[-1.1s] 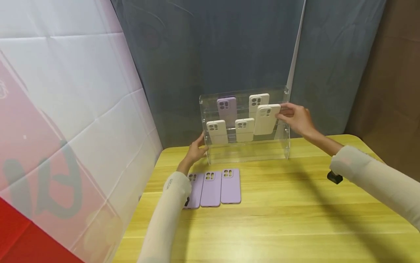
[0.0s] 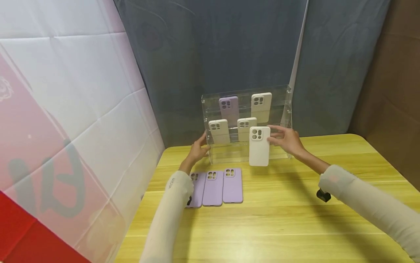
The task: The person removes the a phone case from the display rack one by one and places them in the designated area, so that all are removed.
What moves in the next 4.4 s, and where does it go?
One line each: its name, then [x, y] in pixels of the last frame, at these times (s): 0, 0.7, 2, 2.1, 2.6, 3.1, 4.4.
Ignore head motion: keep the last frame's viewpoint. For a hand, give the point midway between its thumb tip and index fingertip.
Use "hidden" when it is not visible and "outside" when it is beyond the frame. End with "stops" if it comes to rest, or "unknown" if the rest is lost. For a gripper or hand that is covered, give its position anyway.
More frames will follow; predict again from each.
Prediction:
white phone case: [259, 146] [256, 163] [252, 183] stops
right hand: [259, 133] [254, 149] [249, 169] [248, 169] [249, 169] [249, 162] [248, 123]

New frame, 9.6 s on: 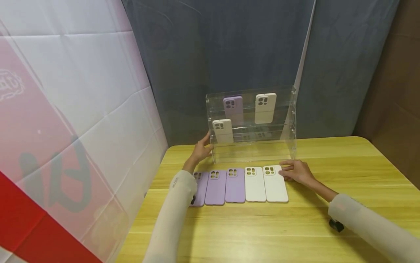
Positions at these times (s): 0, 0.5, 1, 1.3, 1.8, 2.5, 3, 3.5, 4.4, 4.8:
right hand: [270, 167] [270, 168] [271, 168] [270, 168] [269, 164] [254, 148] [243, 138] [230, 130] [220, 124] [225, 122]

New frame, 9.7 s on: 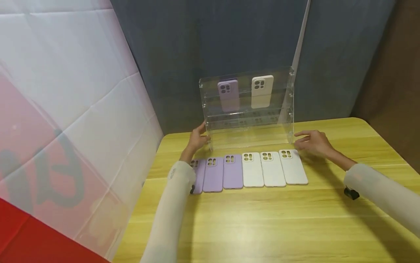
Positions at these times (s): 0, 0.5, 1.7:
right hand: [285, 140] [278, 116] [261, 85]

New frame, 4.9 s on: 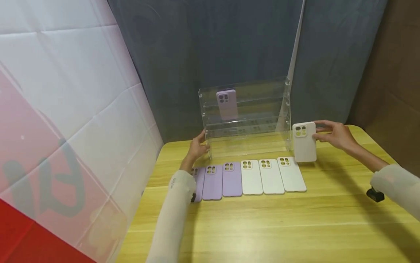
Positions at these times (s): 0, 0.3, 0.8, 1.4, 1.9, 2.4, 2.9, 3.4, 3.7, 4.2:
white phone case: [304, 142] [308, 149] [310, 160] [312, 170] stops
right hand: [303, 129] [305, 136] [305, 145] [305, 156] [306, 158] [305, 156] [299, 150] [285, 143] [274, 134] [257, 121]

